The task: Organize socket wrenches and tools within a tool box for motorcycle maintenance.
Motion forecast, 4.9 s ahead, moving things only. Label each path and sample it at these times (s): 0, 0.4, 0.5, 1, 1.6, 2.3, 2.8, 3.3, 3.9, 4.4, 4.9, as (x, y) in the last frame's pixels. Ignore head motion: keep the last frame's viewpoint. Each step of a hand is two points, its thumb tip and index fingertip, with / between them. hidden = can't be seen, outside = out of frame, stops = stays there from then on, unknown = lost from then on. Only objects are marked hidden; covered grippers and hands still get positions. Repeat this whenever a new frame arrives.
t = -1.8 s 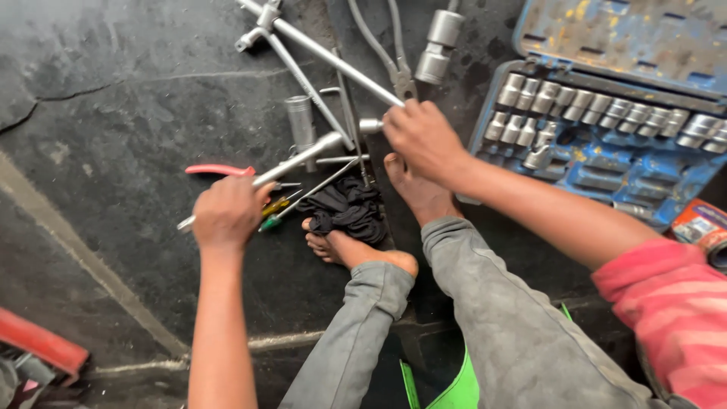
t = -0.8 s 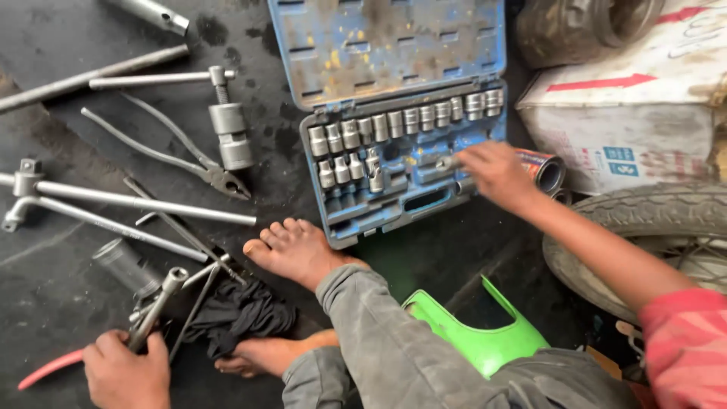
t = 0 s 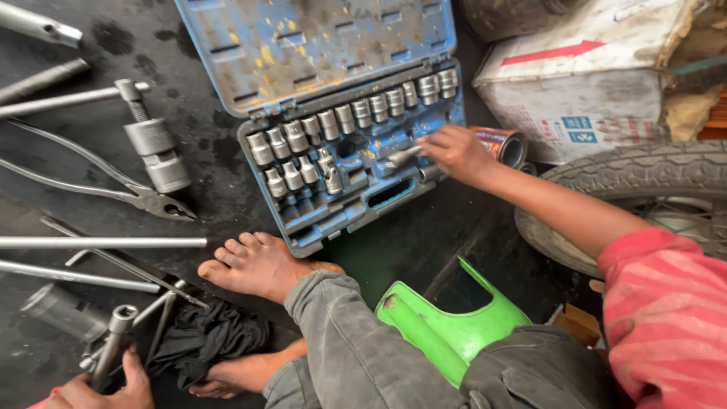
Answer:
short chrome socket extension bar: (409, 153) (397, 154) (399, 155) (389, 159) (395, 158) (406, 159) (404, 161) (401, 159) (388, 165) (371, 187) (385, 180)
L-shaped steel socket wrench: (110, 350) (126, 338) (123, 335) (141, 337) stops
left hand: (132, 365)/(106, 393) (142, 353)/(112, 379) (139, 355)/(110, 381) (312, 233)/(305, 218) (352, 215)/(365, 169) (370, 212)/(375, 169) (363, 210)/(384, 170) (375, 205)/(382, 165) (324, 224)/(309, 203) (320, 222)/(312, 212) (341, 209)/(357, 180)
right hand: (425, 153)/(419, 143) (416, 156)/(414, 151) (418, 155)/(419, 148) (451, 128)/(453, 108) (415, 156)/(412, 146) (433, 157)/(429, 145) (412, 165)/(408, 154) (410, 157)/(405, 148) (396, 172)/(390, 154) (385, 189)/(375, 178) (416, 173)/(407, 166)

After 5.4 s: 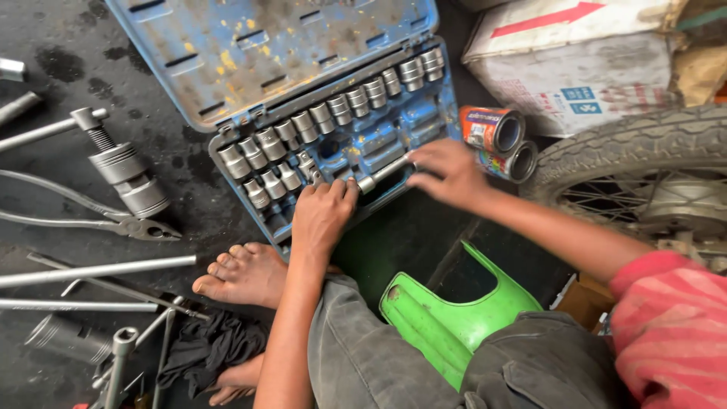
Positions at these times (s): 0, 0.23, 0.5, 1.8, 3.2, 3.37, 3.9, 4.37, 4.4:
short chrome socket extension bar: (389, 170) (377, 174) (415, 162) (427, 104) (451, 99) (469, 101) (404, 144) stops
left hand: (344, 198)/(351, 181) (356, 198)/(348, 199) (360, 205)/(348, 197) (347, 200)/(335, 189) (345, 200)/(331, 190) (346, 199)/(331, 189) (340, 190)/(333, 185) stops
right hand: (413, 176)/(414, 157) (379, 195)/(369, 174) (418, 170)/(409, 156) (426, 91)/(435, 54) (475, 75)/(469, 61) (489, 78)/(487, 66) (406, 156)/(393, 118) (425, 147)/(411, 134) (426, 145)/(411, 132)

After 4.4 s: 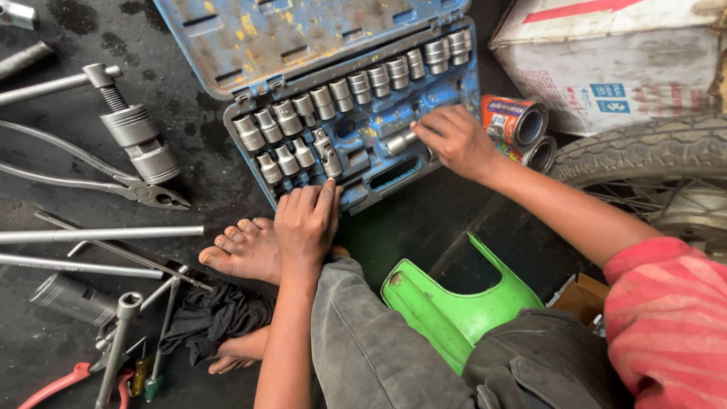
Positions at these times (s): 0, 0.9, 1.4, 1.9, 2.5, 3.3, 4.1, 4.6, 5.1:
short chrome socket extension bar: (408, 140) (438, 101) (441, 108) (423, 126) (409, 135) (412, 137) (413, 146) (414, 145) (412, 151)
left hand: (338, 187)/(332, 180) (341, 186)/(330, 178) (341, 185)/(329, 177) (345, 192)/(332, 183) (346, 190)/(337, 177) (345, 197)/(352, 175) (300, 224)/(286, 217) (215, 254)/(204, 244) (198, 302)/(228, 289)
right hand: (429, 139)/(414, 126) (428, 116)/(431, 96) (471, 100)/(468, 89) (451, 115)/(448, 106) (418, 137)/(425, 118) (425, 144)/(417, 137) (432, 146)/(426, 134) (430, 149)/(423, 130) (427, 150)/(420, 137)

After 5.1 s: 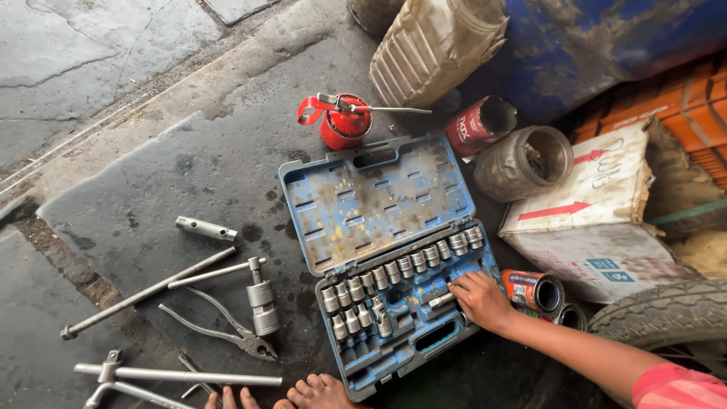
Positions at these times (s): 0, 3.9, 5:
short chrome socket extension bar: (446, 298) (438, 251) (447, 253)
left hand: outside/(298, 407) outside outside
right hand: (458, 297)/(451, 287) (439, 262)/(436, 262) (446, 257)/(445, 260)

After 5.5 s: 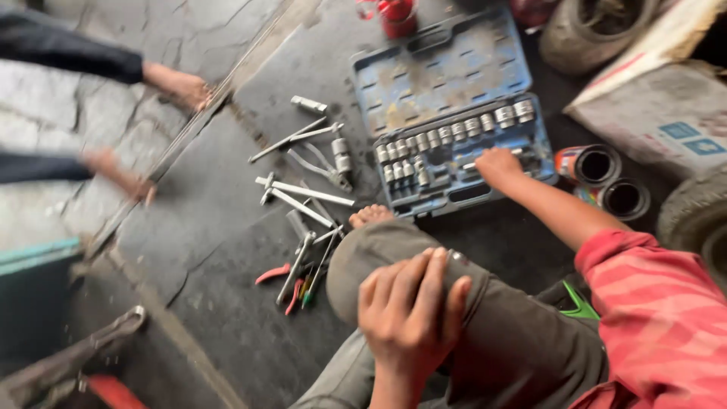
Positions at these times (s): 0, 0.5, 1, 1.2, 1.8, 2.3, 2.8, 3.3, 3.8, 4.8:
short chrome socket extension bar: (488, 159) (477, 167) (478, 172) (471, 172) (457, 164) (464, 162) (466, 165) (465, 157) (465, 160) (472, 157)
left hand: (464, 278)/(441, 253) (456, 277)/(432, 252) (277, 259)/(168, 297) (140, 218)/(25, 245) (302, 230)/(240, 200) (83, 152)/(94, 174) (248, 182)/(220, 145) (345, 271)/(309, 237) (354, 271)/(317, 237) (357, 271)/(325, 239)
right hand: (483, 167)/(484, 168) (485, 165)/(486, 166) (489, 172)/(489, 174) (479, 171)/(480, 171) (462, 165)/(463, 163) (468, 163)/(469, 161) (471, 163)/(471, 162) (478, 158)/(476, 157) (476, 160)/(479, 161) (479, 156)/(483, 158)

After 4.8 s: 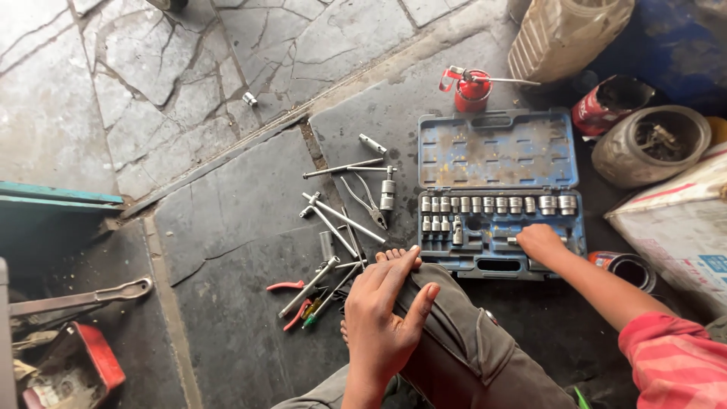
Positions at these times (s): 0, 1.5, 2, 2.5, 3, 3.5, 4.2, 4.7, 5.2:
short chrome socket extension bar: (518, 240) (516, 231) (490, 256) (491, 240) (481, 242) (494, 244) (481, 232) (482, 232) (490, 230)
right hand: (525, 241)/(529, 244) (528, 234)/(533, 233) (498, 258)/(500, 254) (494, 241)/(494, 242) (485, 249)/(479, 237) (500, 250)/(492, 240) (486, 237)/(484, 229) (491, 235)/(487, 231) (504, 234)/(498, 227)

